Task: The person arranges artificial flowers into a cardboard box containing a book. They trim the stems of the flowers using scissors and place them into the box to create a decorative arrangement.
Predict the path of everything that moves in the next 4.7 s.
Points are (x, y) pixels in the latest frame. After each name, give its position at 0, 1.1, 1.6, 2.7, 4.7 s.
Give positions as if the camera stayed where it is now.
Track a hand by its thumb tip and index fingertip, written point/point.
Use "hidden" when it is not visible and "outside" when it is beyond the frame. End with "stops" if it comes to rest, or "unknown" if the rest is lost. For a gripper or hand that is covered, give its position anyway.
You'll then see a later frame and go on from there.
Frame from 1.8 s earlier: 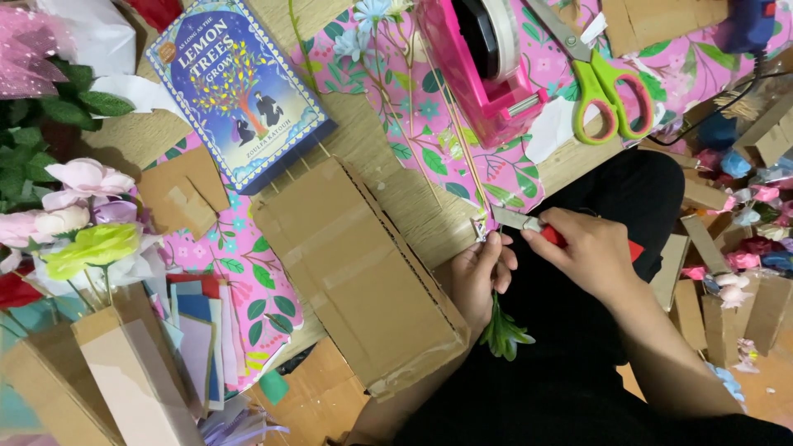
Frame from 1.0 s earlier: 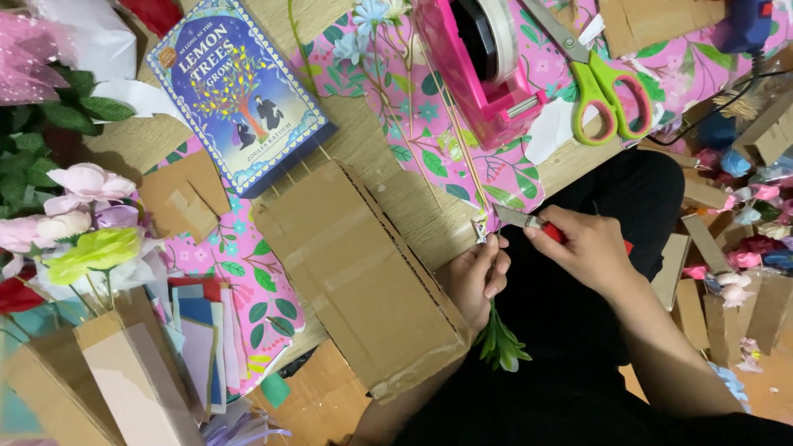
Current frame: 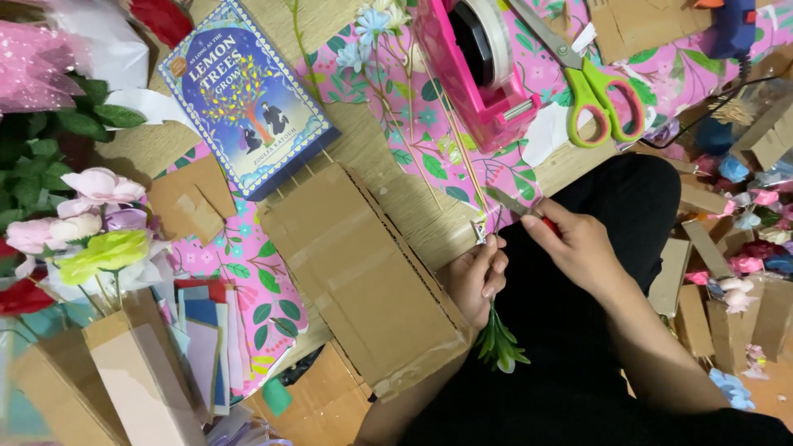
red utility knife: (545, 222) (549, 234) (581, 233) (624, 98) (554, 119)
white-blue lily with green leaves: (498, 334) (498, 333) (510, 343) (531, 378) (627, 274)
left hand: (488, 234)/(502, 243) (489, 234)/(503, 244) (522, 256)/(535, 262) (554, 300)/(565, 306) (503, 349)/(537, 310)
right hand: (524, 220)/(536, 227) (548, 226)/(527, 242) (542, 228)/(546, 219) (586, 109)/(623, 47) (666, 301)/(640, 252)

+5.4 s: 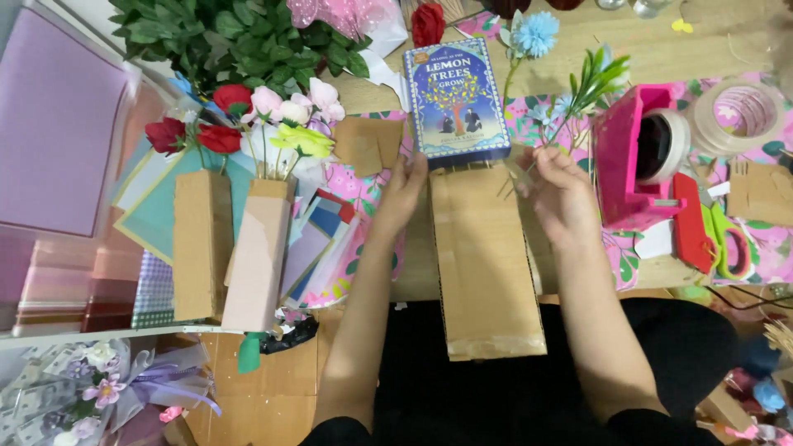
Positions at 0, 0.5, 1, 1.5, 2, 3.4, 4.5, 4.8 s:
white-blue lily with green leaves: (587, 89) (567, 91) (546, 76) (563, 84) (646, 197) (628, 253) (585, 207) (555, 196)
blue Lemon Trees book: (455, 102) (461, 106) (458, 111) (470, 108) (485, 179) (484, 192) (481, 175) (461, 178)
wide cardboard box with foam: (486, 260) (491, 269) (502, 279) (497, 299) (503, 341) (495, 373) (479, 358) (472, 349)
left hand: (427, 151)/(409, 154) (472, 165)/(423, 144) (462, 159)/(429, 155) (454, 170)/(426, 160) (472, 281)/(438, 229) (478, 294)/(437, 242) (466, 278)/(423, 223) (451, 274)/(406, 222)
right hand: (541, 153)/(539, 155) (520, 157)/(516, 159) (502, 126)/(504, 127) (509, 137)/(507, 138) (546, 263)/(543, 261) (540, 305)/(545, 313) (515, 280)/(522, 287) (499, 274)/(512, 281)

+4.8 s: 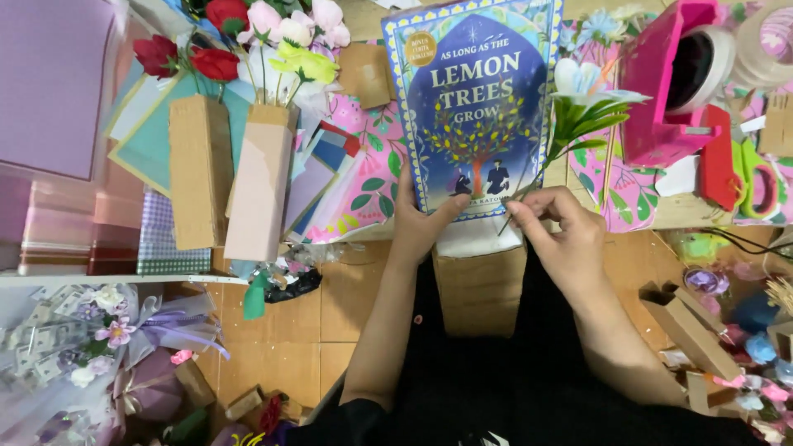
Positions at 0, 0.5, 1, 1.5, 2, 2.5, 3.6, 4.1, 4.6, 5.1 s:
white-blue lily with green leaves: (580, 114) (584, 124) (569, 115) (522, 138) (559, 151) (540, 152) (525, 179) stops
left hand: (461, 202)/(415, 149) (466, 197)/(423, 144) (469, 196)/(428, 146) (469, 196)/(427, 150) (466, 198)/(424, 149) (464, 202)/(426, 153) (451, 205)/(422, 160) (459, 207)/(432, 159) (458, 206)/(421, 153) (424, 177)/(414, 131)
right hand: (512, 203)/(525, 209) (511, 207)/(521, 220) (511, 205)/(517, 222) (498, 222)/(506, 240) (512, 215)/(519, 240) (505, 216)/(514, 225) (505, 233)/(520, 241) (592, 201)/(577, 202) (561, 177)/(530, 160) (529, 193)/(527, 158)

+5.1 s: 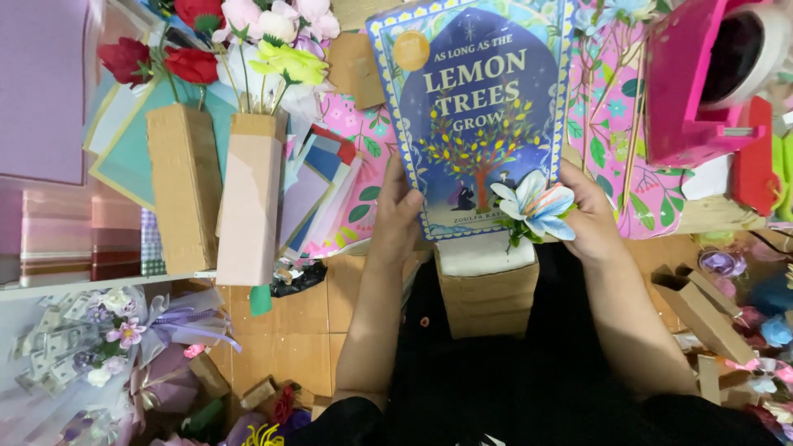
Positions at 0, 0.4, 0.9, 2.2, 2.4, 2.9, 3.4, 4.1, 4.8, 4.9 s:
blue Lemon Trees book: (476, 114) (469, 112) (488, 106) (509, 97) (515, 98) (528, 111) (520, 106) (518, 96) (546, 106) (547, 104)
wide cardboard box with foam: (487, 290) (488, 289) (486, 292) (466, 290) (467, 297) (467, 295) (469, 289) (466, 286) (489, 295) (492, 297)
light blue pompom flower: hidden hidden hidden (505, 185) (494, 210) (410, 244) (418, 211) (415, 222) (413, 242) (422, 243)
left hand: (420, 187)/(408, 131) (447, 190)/(418, 142) (444, 226)/(429, 153) (451, 226)/(427, 148) (452, 239)/(428, 156) (453, 226)/(436, 165) (452, 216)/(438, 174) (454, 218)/(428, 138) (437, 226)/(423, 173) (433, 228)/(419, 176)
right hand: (535, 197)/(533, 158) (564, 83)/(564, 102) (564, 29)/(559, 37) (483, 237)/(503, 249) (487, 243)/(503, 254) (489, 244)/(485, 249) (479, 241)/(486, 244) (480, 203)/(477, 216) (481, 201)/(458, 215) (469, 212)/(454, 213)

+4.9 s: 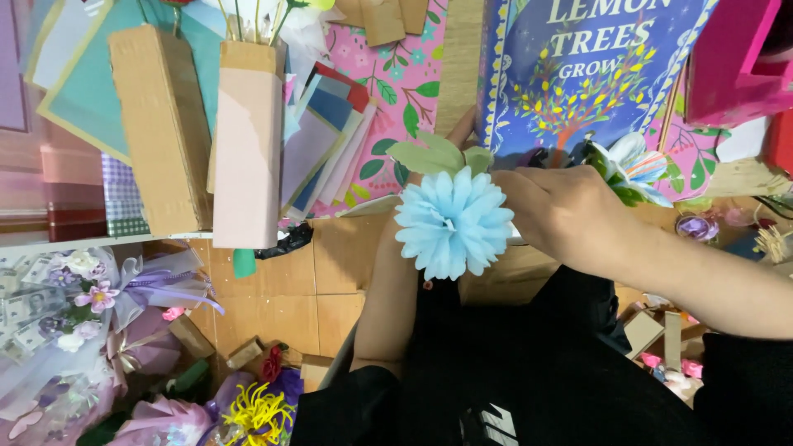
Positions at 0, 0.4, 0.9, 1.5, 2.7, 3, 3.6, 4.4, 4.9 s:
blue Lemon Trees book: (585, 64) (586, 68) (578, 71) (566, 72) (587, 69) (591, 67) (597, 65) (587, 60) (582, 58)
wide cardboard box with foam: (506, 273) (508, 273) (516, 272) (512, 264) (476, 268) (492, 274) (516, 283) (494, 274) (497, 265)
light blue pompom flower: (454, 223) (450, 234) (442, 279) (752, 51) (569, 216) (485, 244) (466, 229) (474, 206) (462, 188)
left hand: (445, 199)/(431, 141) (489, 188)/(467, 105) (492, 190)/(472, 107) (486, 198)/(464, 111) (501, 193)/(480, 98) (496, 191)/(471, 110) (468, 207)/(449, 153) (452, 220)/(435, 172) (501, 186)/(485, 134)
right hand: (510, 190)/(492, 189) (507, 197)/(496, 195) (501, 241)/(493, 218) (709, 154)/(734, 112) (546, 201)/(537, 189) (532, 203)/(534, 197) (528, 212)/(514, 202) (532, 207)/(522, 207) (520, 203)/(514, 210)

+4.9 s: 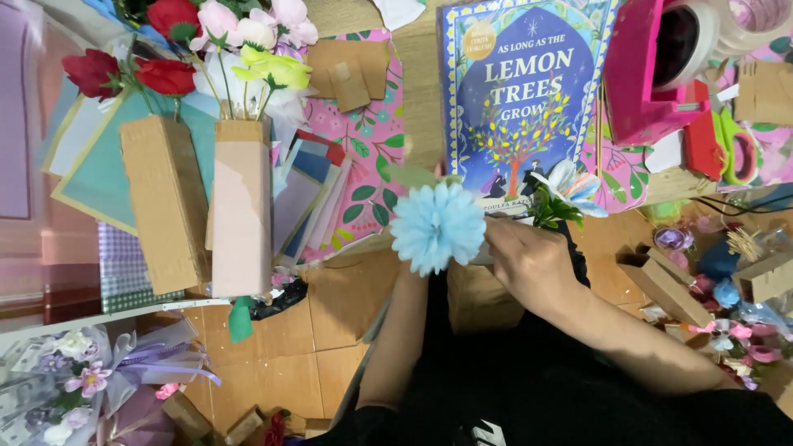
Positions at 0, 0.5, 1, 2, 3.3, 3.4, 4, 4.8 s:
blue Lemon Trees book: (523, 109) (528, 105) (528, 119) (520, 114) (513, 120) stops
light blue pompom flower: (437, 227) (483, 208) (431, 269) (464, 239) (473, 213) (470, 206) (462, 216) (476, 219)
left hand: (475, 221)/(454, 178) (478, 223)/(438, 164) (469, 228)/(444, 169) (477, 225)/(440, 165) (467, 230)/(427, 169) (468, 231)/(429, 171) (467, 229)/(426, 167) (472, 235)/(431, 164)
right hand: (489, 233)/(486, 240) (506, 236)/(527, 247) (501, 243)/(488, 246) (504, 249)/(523, 266) (494, 236)/(507, 248) (494, 231)/(502, 244) (500, 236)/(505, 244) (499, 243)/(506, 248)

